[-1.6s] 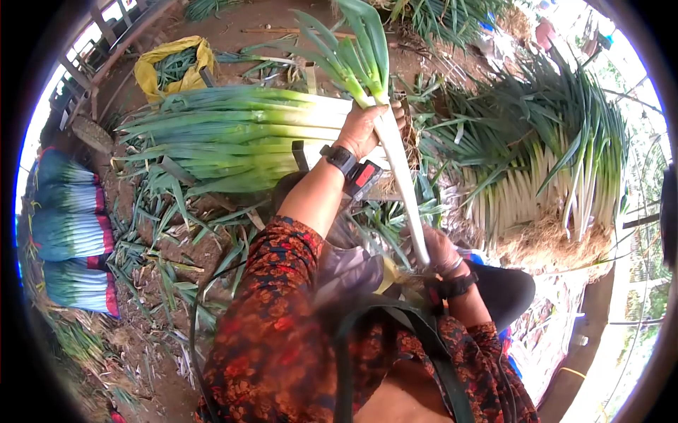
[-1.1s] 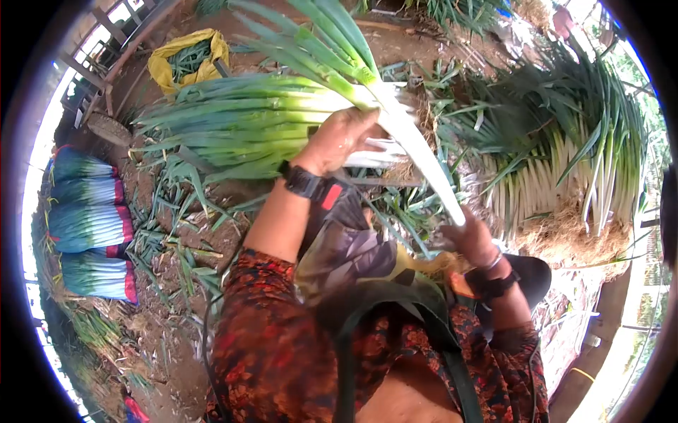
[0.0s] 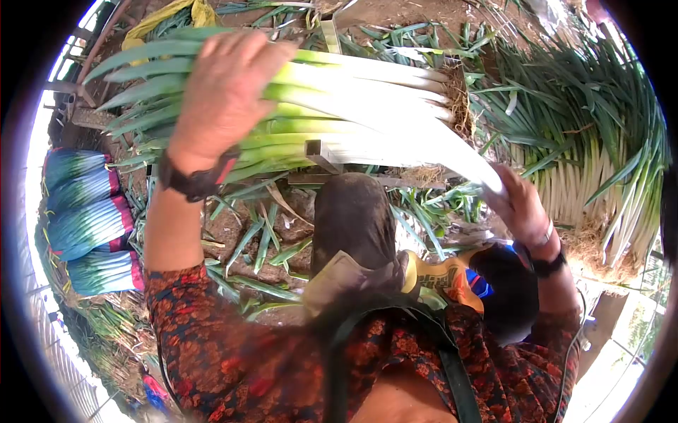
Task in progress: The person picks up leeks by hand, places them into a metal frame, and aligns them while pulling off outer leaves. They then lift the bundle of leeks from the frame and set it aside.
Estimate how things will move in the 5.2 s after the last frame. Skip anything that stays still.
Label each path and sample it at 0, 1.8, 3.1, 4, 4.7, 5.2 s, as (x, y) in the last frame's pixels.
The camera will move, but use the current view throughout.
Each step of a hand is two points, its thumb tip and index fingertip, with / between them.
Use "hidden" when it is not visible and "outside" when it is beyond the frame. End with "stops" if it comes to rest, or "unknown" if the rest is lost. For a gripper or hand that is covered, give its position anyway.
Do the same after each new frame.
bunch of leeks: (312, 87) (300, 74) hidden hidden hidden hidden
bunch of leeks: hidden hidden (635, 192) (564, 165) (507, 179) (512, 191)
thin leek: hidden hidden hidden (555, 146) (490, 142) (490, 142)
left hand: (266, 87)/(291, 46) (186, 81)/(173, 84) (524, 177)/(527, 168) (532, 184)/(531, 175) (500, 208)/(492, 206) (522, 203)/(511, 200)
right hand: (486, 197)/(488, 166) (424, 93)/(425, 92) (617, 217)/(621, 221) (552, 203)/(546, 201) (487, 235)/(482, 232) (509, 261)/(492, 254)

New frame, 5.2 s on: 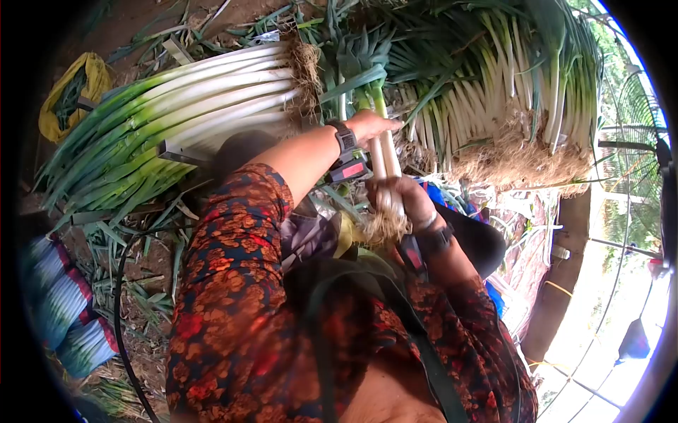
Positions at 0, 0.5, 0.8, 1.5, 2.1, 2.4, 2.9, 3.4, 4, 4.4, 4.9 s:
bunch of leeks: (376, 114) (350, 17) (223, 170) (251, 217) (97, 165) (150, 70) (158, 76) (156, 76) (146, 87) (150, 81) (166, 74)
left hand: (400, 125)/(392, 128) (306, 8)/(333, 2) (82, 249)/(86, 219) (285, 212)/(259, 165) (76, 196)/(68, 175) (135, 88)/(131, 61) (161, 83)/(160, 67) (148, 84)/(145, 64) (94, 133)/(93, 133) (105, 87)/(99, 89) (117, 71)/(111, 62)
right hand: (389, 182)/(370, 183) (452, 193)/(461, 154) (492, 156)/(493, 125) (572, 202)/(566, 157) (205, 105)/(194, 75) (243, 52)/(246, 31) (234, 48)/(246, 38) (236, 51)/(245, 39) (236, 54)/(245, 41) (236, 54)/(245, 40) (234, 52)/(242, 48)

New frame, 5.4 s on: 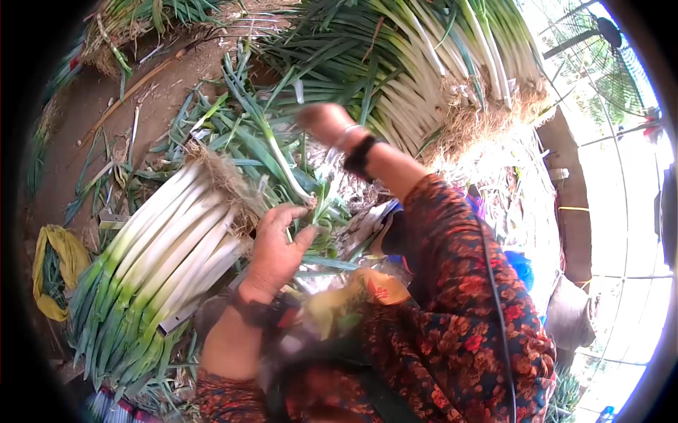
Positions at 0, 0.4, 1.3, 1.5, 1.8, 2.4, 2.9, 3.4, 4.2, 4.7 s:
bunch of leeks: hidden (415, 23) (333, 108) (302, 144) (301, 146) (316, 189) (280, 184) (139, 237) (115, 263) (121, 260)
leek: hidden hidden hidden hidden (294, 184) (300, 211) stops
leek: hidden hidden (351, 69) (320, 102) (324, 54) stops
left hand: (311, 231)/(305, 212) (318, 196)/(311, 183) (315, 181)/(305, 179) (307, 171)/(306, 171) (297, 168)/(297, 171) (313, 169)/(324, 172) (273, 151)/(286, 152) (117, 237)/(123, 219) (121, 272)/(112, 260) (131, 280)/(122, 265)
right hand: (303, 119)/(298, 120) (434, 65)/(450, 57) (345, 156)/(339, 158) (338, 175)/(323, 181) (334, 189)/(329, 195) (367, 270)/(350, 275) (405, 310)/(399, 302) (303, 265)/(302, 249) (187, 198)/(182, 181) (175, 213)/(173, 190)

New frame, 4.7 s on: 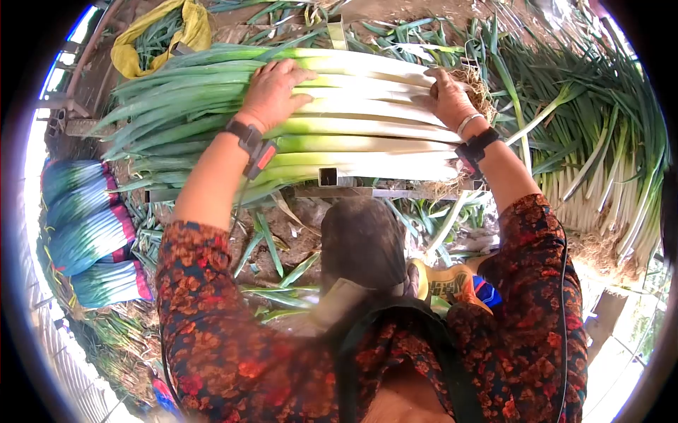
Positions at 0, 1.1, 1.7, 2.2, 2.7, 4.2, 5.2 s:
leek: hidden hidden hidden (624, 161) (618, 149) (560, 191) (569, 219)
thin leek: hidden hidden hidden hidden hidden (563, 169) (551, 176)
left hand: (307, 98)/(314, 76) (203, 78)/(198, 74) (557, 172)/(562, 131) (528, 185)/(535, 174) (534, 189)/(538, 180) (554, 199)/(541, 159) (575, 195)/(567, 201)
right hand: (415, 97)/(425, 79) (412, 106)/(419, 88) (415, 101)/(422, 79) (592, 178)/(603, 185) (594, 184)/(601, 192) (505, 275)/(507, 262) (534, 286)/(528, 270)

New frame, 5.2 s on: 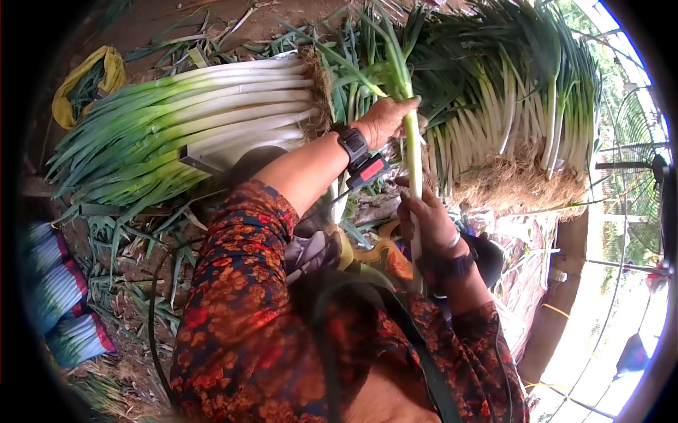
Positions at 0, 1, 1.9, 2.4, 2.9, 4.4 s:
leek: (410, 116) (549, 237) (496, 249) (498, 265) (429, 84) hidden
thin leek: (376, 90) (362, 106) (371, 109) stops
left hand: (415, 97)/(417, 111) (373, 74)/(365, 79) (485, 236)/(487, 227) (485, 274)/(502, 245) (410, 93)/(416, 79) (191, 72)/(192, 63)
right hand: (406, 197)/(397, 187) (588, 324)/(596, 316) (566, 318)/(575, 303) (564, 325)/(571, 308) (570, 242)/(570, 224) (352, 103)/(350, 93)

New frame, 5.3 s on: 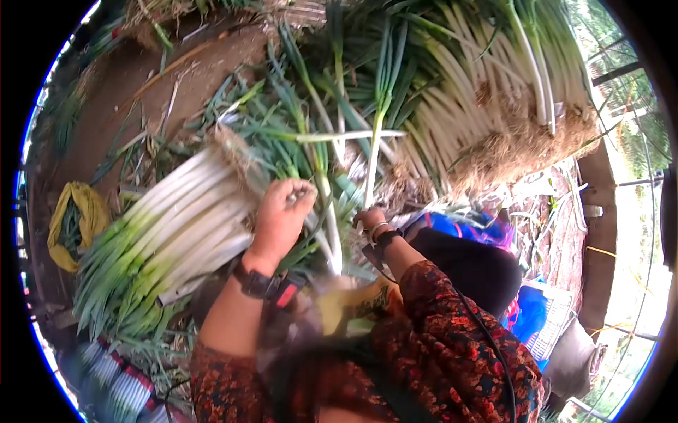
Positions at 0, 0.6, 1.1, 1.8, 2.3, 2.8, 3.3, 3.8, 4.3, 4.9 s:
leek: (378, 118) (314, 160) (187, 236) (162, 251) hidden hidden hidden hidden hidden hidden
leek: hidden hidden hidden hidden (546, 38) (535, 28) (495, 87) (382, 162) stops
leek: hidden hidden hidden hidden (567, 54) (550, 45) (391, 128) stops
leek: hidden hidden hidden hidden hidden hidden hidden (535, 47) (523, 46) (464, 153)
left hand: (310, 196)/(307, 192) (315, 206)/(318, 183) (167, 240)/(169, 236) (147, 264)/(143, 262) (127, 258)/(125, 251) (143, 328)/(144, 331) (143, 301)/(145, 303) (201, 303)/(191, 289) stops
right hand: (358, 209)/(360, 207) (376, 241)/(366, 242) (352, 284)/(349, 270) (228, 204)/(232, 199) (360, 168)/(358, 167) (546, 123)/(552, 126) (474, 175)/(478, 171) (508, 130)/(505, 132) (530, 90)/(539, 99) (476, 207)/(481, 205)

